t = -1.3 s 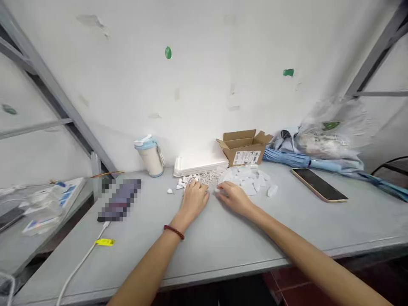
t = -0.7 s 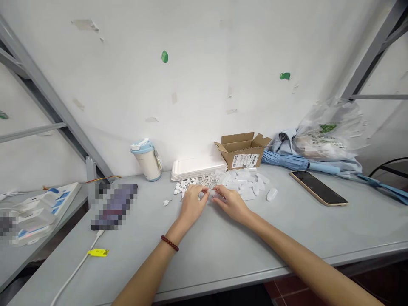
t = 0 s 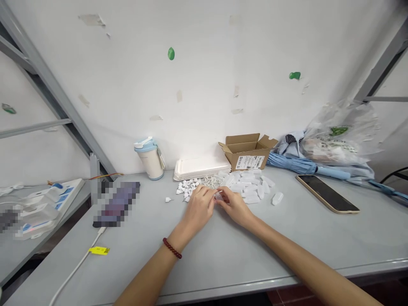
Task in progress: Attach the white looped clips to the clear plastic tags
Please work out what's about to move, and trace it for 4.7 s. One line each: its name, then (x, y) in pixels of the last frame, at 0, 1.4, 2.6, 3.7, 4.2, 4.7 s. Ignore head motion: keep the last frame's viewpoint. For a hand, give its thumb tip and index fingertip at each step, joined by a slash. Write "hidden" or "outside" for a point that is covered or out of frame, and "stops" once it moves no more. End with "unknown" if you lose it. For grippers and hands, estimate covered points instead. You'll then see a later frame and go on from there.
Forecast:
left hand: (212, 197)/(220, 193) (213, 195)/(219, 195) (215, 196)/(216, 197) (213, 196)/(216, 198) (217, 197)/(218, 201) (217, 208)/(225, 193)
right hand: (216, 199)/(215, 194) (218, 200)/(215, 191) (217, 201)/(214, 199) (216, 200)/(214, 200) (216, 202)/(213, 198) (216, 198)/(217, 202)

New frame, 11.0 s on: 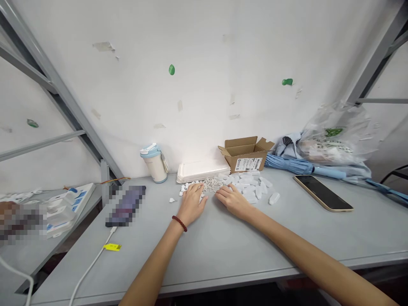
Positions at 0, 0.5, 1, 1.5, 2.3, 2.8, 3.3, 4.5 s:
clear plastic tag: hidden (219, 196) (219, 195) (217, 197) (217, 198) (215, 193) (218, 199) (198, 219)
white looped clip: hidden hidden (202, 195) (202, 195) (214, 197) (213, 191) hidden hidden
left hand: (206, 196)/(206, 187) (200, 196)/(205, 193) (203, 196)/(205, 195) (203, 195)/(207, 195) (211, 197)/(219, 196) (210, 194)/(215, 194) (219, 205)/(222, 190) (199, 230)/(202, 211)
right hand: (220, 196)/(216, 199) (220, 192)/(217, 190) (219, 200)/(214, 188) (215, 202)/(213, 190) (216, 200)/(213, 192) (216, 197)/(214, 192) (219, 194)/(214, 194) (211, 210)/(209, 209)

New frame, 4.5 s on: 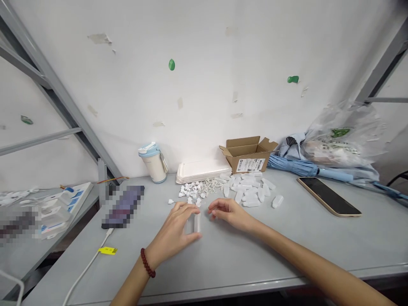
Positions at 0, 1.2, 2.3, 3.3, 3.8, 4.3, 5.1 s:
clear plastic tag: (197, 223) (190, 227) stops
clear plastic tag: hidden hidden (225, 191) (219, 195) (214, 198) (215, 195) (217, 194)
white looped clip: hidden hidden hidden (204, 194) (208, 195) (210, 193) (214, 191)
left hand: (198, 234)/(202, 214) (188, 241)/(196, 216) (202, 197)/(209, 199) (203, 194)/(209, 195) (207, 195)/(214, 193) (209, 195)/(216, 193) (209, 195)/(219, 194)
right hand: (211, 213)/(209, 211) (213, 211)/(213, 216) (231, 188)/(226, 188) (224, 197)/(218, 194) (219, 202)/(214, 198) (221, 199)/(215, 193) (219, 201)/(214, 188)

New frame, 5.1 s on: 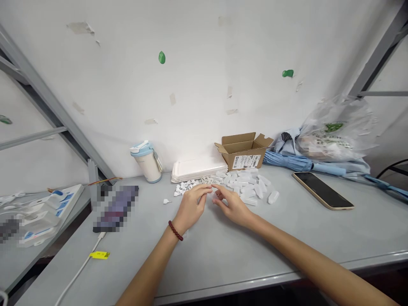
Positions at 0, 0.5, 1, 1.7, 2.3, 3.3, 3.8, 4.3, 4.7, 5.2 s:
clear plastic tag: (213, 192) (213, 194) (215, 197) (192, 224) (185, 227) (193, 224) stops
clear plastic tag: hidden hidden hidden hidden hidden hidden (236, 193) (235, 196) (229, 196) (220, 198)
left hand: (205, 193)/(215, 192) (206, 195)/(215, 192) (215, 203)/(218, 188) (192, 232)/(196, 216) (184, 240)/(186, 211) (189, 219)/(190, 205) (197, 188)/(204, 189) (206, 191)/(206, 193) (197, 184)/(201, 176) (192, 191)/(200, 177)
right hand: (215, 200)/(210, 186) (214, 198)/(212, 190) (215, 197)/(212, 191) (201, 231)/(199, 224) (199, 237)/(196, 219) (201, 229)/(196, 209) (243, 187)/(232, 187) (240, 193)/(228, 195) (240, 194)/(227, 195) (230, 197)/(222, 199)

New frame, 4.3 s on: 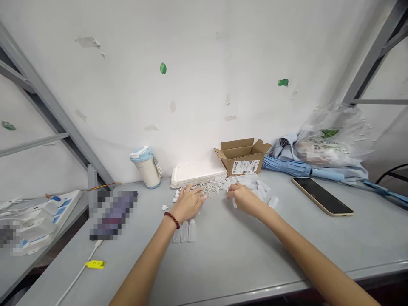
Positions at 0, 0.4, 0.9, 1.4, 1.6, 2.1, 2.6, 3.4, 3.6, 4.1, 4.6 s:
clear plastic tag: (234, 202) (229, 202) (220, 204) (217, 205) (217, 205) (217, 205) (213, 196) (214, 199) (216, 196) (214, 202) (204, 218)
white looped clip: hidden hidden hidden hidden hidden (194, 193) (208, 191) (212, 195) (214, 192) hidden hidden
left hand: (205, 197)/(205, 199) (196, 190)/(200, 182) (191, 197)/(199, 183) (194, 197)/(204, 187) (192, 197)/(201, 185) (192, 196)/(200, 185) (205, 202)/(213, 188) (210, 207)/(218, 192) (211, 209)/(221, 195) (215, 209)/(217, 193) (206, 227)/(206, 204)
right hand: (240, 199)/(228, 201) (239, 200)/(226, 201) (230, 203)/(221, 205) (226, 206)/(219, 204) (225, 207)/(218, 205) (225, 206)/(218, 205) (218, 200)/(213, 191) (216, 201)/(212, 191) (217, 197)/(214, 189) (214, 201)/(212, 194) (209, 217)/(205, 216)

